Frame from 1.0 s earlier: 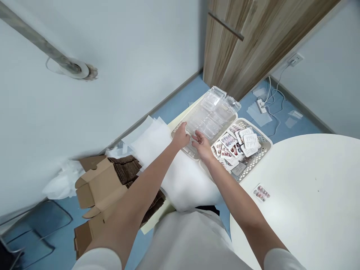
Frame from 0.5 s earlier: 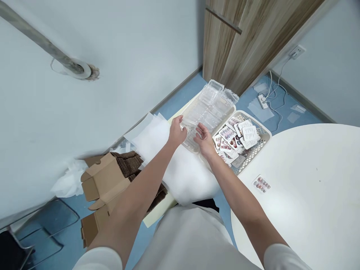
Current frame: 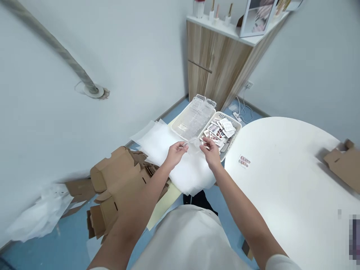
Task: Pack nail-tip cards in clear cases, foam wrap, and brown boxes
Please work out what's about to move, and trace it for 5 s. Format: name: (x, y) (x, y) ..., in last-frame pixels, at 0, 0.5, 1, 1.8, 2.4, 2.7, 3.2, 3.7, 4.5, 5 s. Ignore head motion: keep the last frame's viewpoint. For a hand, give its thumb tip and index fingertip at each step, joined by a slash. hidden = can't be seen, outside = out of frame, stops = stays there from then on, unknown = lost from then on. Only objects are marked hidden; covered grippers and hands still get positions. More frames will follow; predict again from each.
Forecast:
clear hinged plastic case: (194, 145) (222, 195) (284, 241) (318, 245) (319, 245) (316, 246) (313, 248) (315, 252) (325, 256) (309, 240)
left hand: (188, 148)/(187, 145) (214, 198)/(209, 190) (278, 251)/(275, 236) (319, 248)/(305, 232) (313, 261)/(316, 225) (305, 254)/(317, 235) (301, 257)/(314, 239) (307, 261)/(315, 240) outside/(323, 239) (298, 250)/(293, 225)
right hand: (201, 147)/(203, 139) (229, 217)/(231, 200) (295, 259)/(293, 248) (343, 269)/(331, 257) (336, 264)/(328, 259) outside/(330, 259) (311, 267)/(320, 256) (313, 269)/(323, 260) outside/(340, 264) (342, 254)/(324, 246)

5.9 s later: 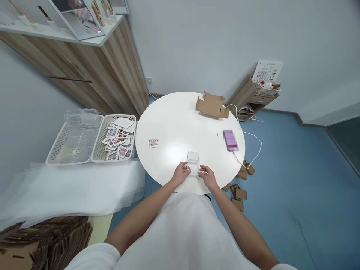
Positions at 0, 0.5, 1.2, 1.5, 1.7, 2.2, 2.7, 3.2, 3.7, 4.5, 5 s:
clear hinged plastic case: (193, 165) (194, 160) (194, 156) stops
white card of pink nail tips: (154, 143) (154, 143) (154, 143) (154, 143) (154, 143) (154, 143) (155, 144) (155, 148) (183, 164) (194, 161) (194, 160)
left hand: (191, 171)/(187, 164) (192, 171)/(188, 165) (191, 170)/(187, 161) (182, 177)/(182, 169) (167, 178)/(168, 172) (149, 151)/(148, 140) (150, 150)/(151, 140) (152, 153)/(152, 141) (178, 171)/(180, 158) (190, 167)/(191, 155) (189, 167)/(190, 155)
right hand: (200, 173)/(200, 167) (201, 173)/(200, 166) (201, 169)/(199, 162) (202, 169)/(203, 162) (204, 171)/(207, 165) (164, 154)/(163, 146) (159, 149)/(159, 140) (160, 154)/(161, 143) (188, 171)/(188, 159) (198, 167)/(198, 156) (199, 167)/(198, 156)

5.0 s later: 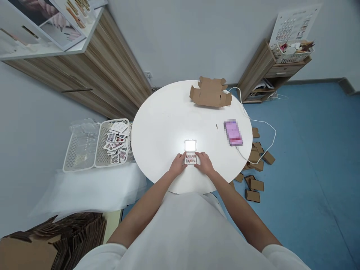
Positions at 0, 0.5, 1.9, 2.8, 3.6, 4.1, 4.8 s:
clear hinged plastic case: (191, 153) (191, 153) (183, 162) (170, 166) (168, 171) (168, 175) (171, 175)
white card of pink nail tips: (191, 159) (191, 158) (183, 167) (169, 173) (167, 172) (167, 176) (170, 177)
left hand: (186, 166)/(186, 153) (186, 164)/(185, 153) (177, 170)/(176, 167) (161, 177)/(163, 170) (159, 174)/(164, 169) (162, 180)/(164, 173) (164, 182)/(168, 176)
right hand: (196, 165)/(195, 154) (196, 163)/(196, 152) (189, 169)/(190, 161) (178, 163)/(179, 157) (174, 171)/(175, 165) (174, 177)/(177, 168) (174, 185)/(181, 181)

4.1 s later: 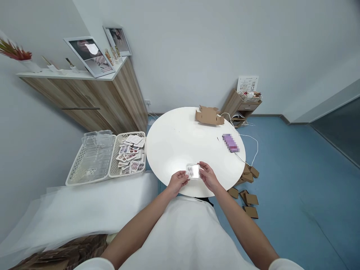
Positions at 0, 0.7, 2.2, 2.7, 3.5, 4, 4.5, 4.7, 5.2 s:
clear hinged plastic case: (193, 171) (196, 171) (204, 169) (204, 168) (164, 163) (159, 155) (158, 152) stops
white card of pink nail tips: (192, 172) (196, 172) (204, 169) (204, 168) (164, 163) (159, 156) (157, 152) stops
left hand: (188, 176)/(186, 173) (191, 177)/(191, 175) (201, 173)/(197, 169) (200, 172)/(197, 168) (164, 167)/(159, 164) (158, 161)/(154, 157) stops
right hand: (201, 170)/(200, 165) (202, 176)/(205, 175) (212, 172)/(212, 171) (210, 171)/(210, 170) (169, 165)/(170, 163) (164, 160)/(165, 156) (161, 159)/(163, 153) stops

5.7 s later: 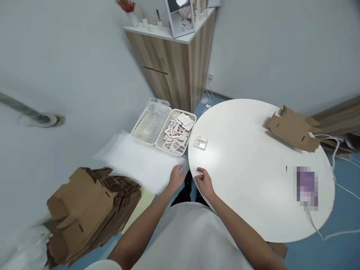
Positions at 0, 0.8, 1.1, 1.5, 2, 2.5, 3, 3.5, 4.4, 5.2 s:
white foam wrap sheet: (143, 161) (143, 161) (143, 161) (138, 161) (142, 166) (147, 169) (178, 163) (228, 183) (243, 174) (244, 164)
left hand: (186, 171)/(184, 166) (163, 189)/(160, 182) (160, 186)/(157, 180) (156, 178)/(154, 176) (154, 184)/(158, 181) (162, 186)/(163, 183) (183, 186)/(183, 181) (234, 211)/(223, 187) (236, 175)/(233, 161) (232, 197)/(235, 184)
right hand: (198, 177)/(198, 169) (169, 175)/(167, 165) (169, 173)/(165, 166) (159, 174)/(159, 173) (158, 171)/(161, 169) (160, 172)/(162, 168) (212, 179)/(211, 174) (268, 203)/(272, 202) (268, 209)/(267, 201) (251, 201)/(253, 189)

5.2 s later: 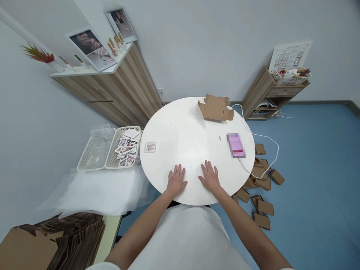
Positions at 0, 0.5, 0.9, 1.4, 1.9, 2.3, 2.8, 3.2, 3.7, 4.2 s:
clear hinged plastic case: (150, 148) (150, 148) (150, 148) (155, 151) (181, 164) (196, 172) stops
white card of pink nail tips: (150, 148) (150, 148) (150, 148) (155, 151) (182, 164) (196, 172) stops
left hand: (185, 181)/(185, 169) (183, 184)/(184, 171) (164, 169)/(159, 160) (148, 157)/(146, 151) (164, 170)/(166, 162) (183, 179)/(185, 171) (187, 186)/(187, 176) (185, 194)/(187, 185) (172, 193)/(177, 193) (173, 182)/(176, 174)
right hand: (200, 177)/(201, 166) (200, 176)/(198, 170) (185, 168)/(185, 161) (150, 155)/(155, 148) (175, 166)/(178, 162) (196, 176)/(197, 172) (195, 187)/(195, 181) (195, 187)/(194, 188) (193, 200)/(192, 197) (197, 188)/(194, 181)

